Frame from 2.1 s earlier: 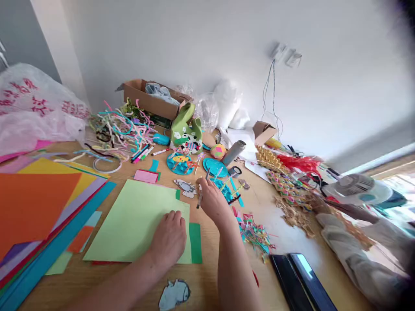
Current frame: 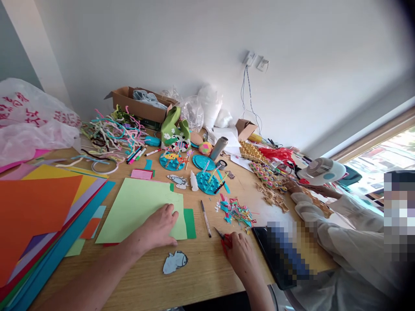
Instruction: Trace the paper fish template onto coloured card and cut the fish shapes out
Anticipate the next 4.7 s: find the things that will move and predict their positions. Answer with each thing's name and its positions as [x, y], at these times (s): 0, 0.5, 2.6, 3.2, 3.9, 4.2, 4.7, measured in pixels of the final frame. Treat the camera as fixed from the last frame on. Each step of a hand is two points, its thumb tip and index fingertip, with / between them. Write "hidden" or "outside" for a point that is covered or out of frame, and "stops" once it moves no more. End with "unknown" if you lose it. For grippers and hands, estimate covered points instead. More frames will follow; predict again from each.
red-handled scissors: [225, 241] [227, 236] [194, 193] [196, 177] [201, 186] [195, 187] [196, 185]
light green card sheet: [142, 212] [140, 209] [150, 214] [158, 185] [150, 197] [149, 187] [151, 180]
left hand: [175, 246]/[175, 223] [170, 224]/[173, 224] [107, 245]/[121, 244] [113, 193]/[135, 190] [134, 192]/[138, 184] [130, 192]/[134, 181] [136, 192]/[140, 186]
right hand: [235, 246]/[229, 243] [228, 243]/[225, 236] [182, 194]/[186, 195] [183, 172]/[186, 170] [189, 180]/[200, 179] [185, 183]/[196, 181] [188, 183]/[195, 183]

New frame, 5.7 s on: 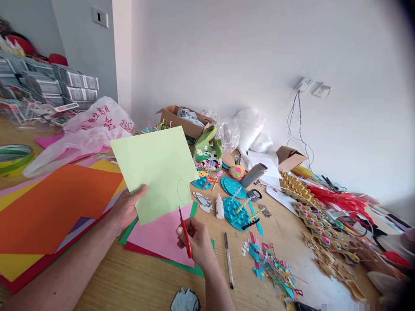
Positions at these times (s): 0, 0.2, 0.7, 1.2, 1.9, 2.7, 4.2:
light green card sheet: [157, 171] [158, 172] [159, 174] [159, 174] [161, 176] [162, 179] [167, 183]
left hand: [150, 185]/[154, 179] [152, 186]/[156, 182] [152, 187]/[156, 182] [151, 188]/[155, 180] [153, 188]/[157, 183] [154, 191]/[158, 186] [157, 194]/[162, 188]

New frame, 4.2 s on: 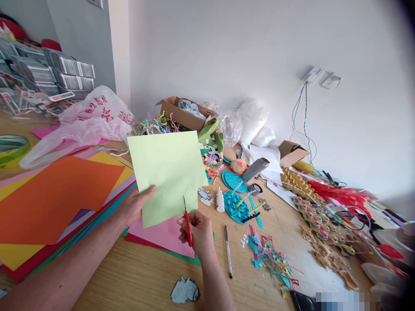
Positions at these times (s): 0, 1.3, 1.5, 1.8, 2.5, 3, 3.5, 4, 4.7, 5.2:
red-handled scissors: [188, 223] [190, 223] [189, 222] [190, 221] [192, 222] [191, 221] [192, 221] [191, 221] [191, 220] [198, 223]
light green card sheet: [168, 176] [171, 179] [171, 179] [172, 180] [175, 182] [175, 183] [175, 183] [176, 184] [176, 185] [171, 179]
left hand: [158, 187]/[162, 181] [160, 190]/[166, 186] [160, 190]/[166, 187] [160, 190]/[166, 186] [164, 192]/[169, 187] [165, 193]/[170, 190] [165, 193]/[171, 189] [165, 193]/[170, 190] [166, 194]/[170, 189] [159, 189]/[164, 185]
right hand: [177, 217]/[183, 223] [180, 213]/[184, 222] [178, 214]/[185, 223] [178, 214]/[185, 223] [184, 211]/[186, 223] [182, 211]/[186, 221] [183, 211]/[186, 221] [181, 211]/[187, 221] [183, 211]/[188, 222] [188, 218]/[195, 225]

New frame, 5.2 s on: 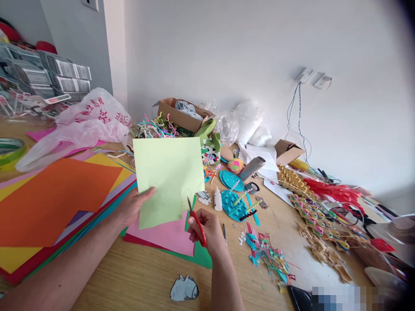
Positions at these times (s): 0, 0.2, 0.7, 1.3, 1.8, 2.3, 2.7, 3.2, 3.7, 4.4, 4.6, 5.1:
red-handled scissors: [196, 221] [203, 217] [199, 219] [199, 219] [200, 219] [200, 220] [200, 219] [200, 219] [200, 218] [221, 233] [218, 223] [215, 221]
light green card sheet: [169, 179] [164, 176] [167, 178] [167, 179] [170, 182] [170, 182] [170, 183] [171, 183] [171, 184] [171, 185] [172, 186] [173, 189]
left hand: [157, 189]/[162, 185] [154, 186]/[157, 183] [156, 189]/[159, 183] [156, 189]/[160, 183] [157, 191]/[162, 185] [157, 192]/[162, 186] [157, 192]/[162, 187] [157, 192]/[162, 187] [157, 192]/[162, 188] [157, 193]/[162, 191] [157, 196]/[162, 191] [158, 197]/[162, 193]
right hand: [186, 216]/[193, 224] [193, 211]/[200, 218] [188, 215]/[196, 219] [189, 213]/[198, 220] [190, 213]/[199, 221] [189, 214]/[199, 221] [189, 213]/[200, 221] [190, 213]/[199, 220] [189, 214]/[199, 221] [209, 239]/[217, 237] [207, 231]/[219, 230] [202, 231]/[218, 227]

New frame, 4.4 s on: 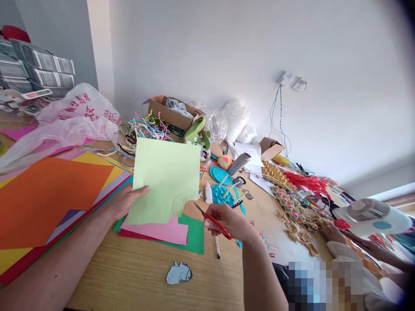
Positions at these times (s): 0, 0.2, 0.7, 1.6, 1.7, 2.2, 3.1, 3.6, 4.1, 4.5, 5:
red-handled scissors: [211, 220] [208, 211] [205, 210] [206, 211] [207, 212] [203, 215] [204, 222] [203, 223] [202, 221] [203, 222] [204, 224]
light green card sheet: [165, 181] [166, 181] [166, 184] [166, 186] [167, 187] [166, 188] [169, 193] stops
right hand: [201, 225]/[207, 224] [198, 219]/[210, 218] [195, 219]/[209, 215] [197, 221]/[209, 215] [197, 222]/[209, 216] [196, 225]/[206, 219] [195, 233]/[205, 228] [192, 231]/[204, 229] [191, 228]/[202, 228] [194, 231]/[204, 229] [194, 233]/[205, 231]

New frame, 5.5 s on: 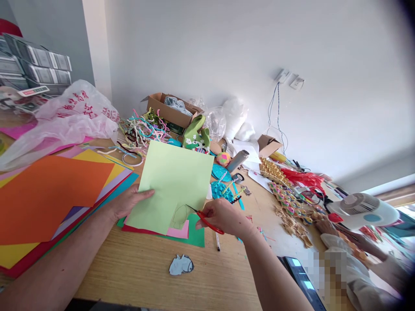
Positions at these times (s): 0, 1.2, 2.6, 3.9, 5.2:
red-handled scissors: [204, 218] [202, 217] [200, 217] [206, 233] [218, 244]
light green card sheet: [172, 185] [174, 186] [175, 186] [160, 170] [138, 151]
small green card piece with fish outline: hidden hidden hidden [163, 214] [147, 210]
left hand: [156, 191]/[160, 190] [155, 193]/[160, 189] [156, 194]/[161, 187] [147, 183]/[151, 179] [130, 171]/[131, 163]
right hand: [194, 225]/[208, 224] [196, 225]/[207, 222] [190, 224]/[205, 224] [200, 238]/[209, 236] [160, 216]/[154, 213]

